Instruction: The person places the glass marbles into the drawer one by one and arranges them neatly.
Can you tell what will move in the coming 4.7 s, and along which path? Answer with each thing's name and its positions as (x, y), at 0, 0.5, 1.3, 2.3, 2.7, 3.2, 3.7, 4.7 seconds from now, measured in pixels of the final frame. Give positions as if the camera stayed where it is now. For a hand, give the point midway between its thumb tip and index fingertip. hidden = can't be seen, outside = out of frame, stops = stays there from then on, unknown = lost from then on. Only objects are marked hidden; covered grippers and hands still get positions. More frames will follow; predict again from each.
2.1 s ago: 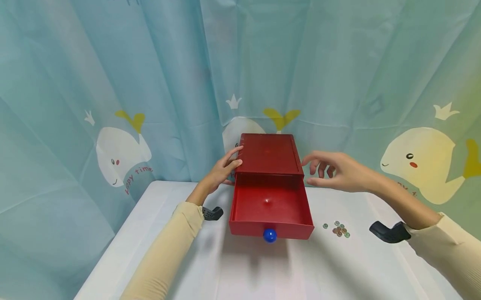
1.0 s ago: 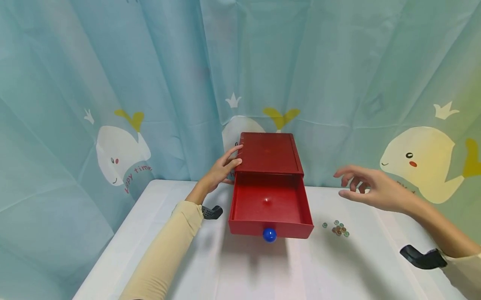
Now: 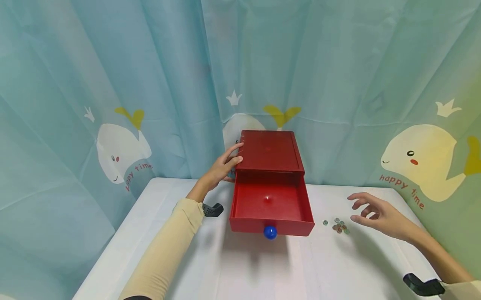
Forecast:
pale green glass marble: (346, 232) (346, 232) (346, 232) (348, 231) (348, 232) (348, 232) (349, 230) (355, 208)
right hand: (351, 211) (350, 220) (348, 230) (349, 234) (349, 234) (350, 234) (352, 233) (357, 212)

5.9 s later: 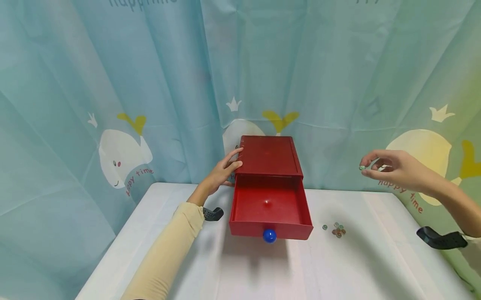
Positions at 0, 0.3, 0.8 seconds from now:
pale green glass marble: (362, 168) (361, 158) (347, 150)
right hand: (365, 173) (364, 164) (350, 156)

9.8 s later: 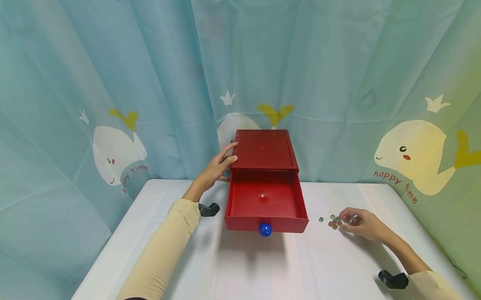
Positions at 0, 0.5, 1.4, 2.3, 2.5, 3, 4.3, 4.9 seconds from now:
amber-tinted glass marble: (339, 223) (340, 224) (340, 224) (341, 223) (341, 222) (345, 211) (346, 157) (342, 152)
right hand: (341, 225) (341, 227) (340, 227) (342, 227) (344, 226) (346, 215) (349, 162) (345, 156)

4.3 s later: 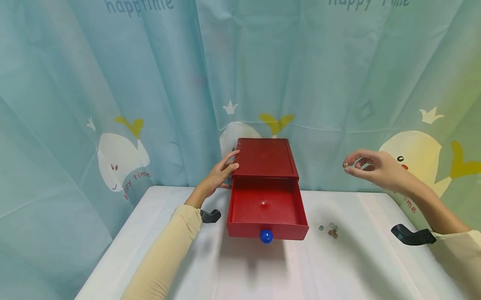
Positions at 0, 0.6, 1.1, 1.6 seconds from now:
amber-tinted glass marble: (345, 165) (341, 160) (326, 157) (306, 156)
right hand: (347, 171) (343, 165) (328, 163) (308, 162)

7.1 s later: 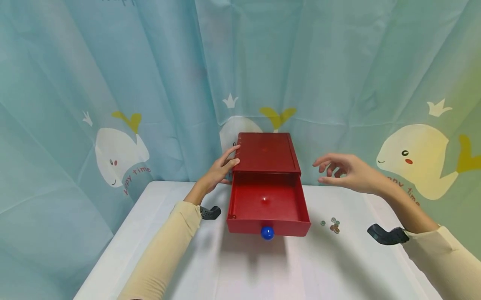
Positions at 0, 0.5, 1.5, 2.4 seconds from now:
right hand: (318, 175) (331, 183) (339, 205) (341, 221)

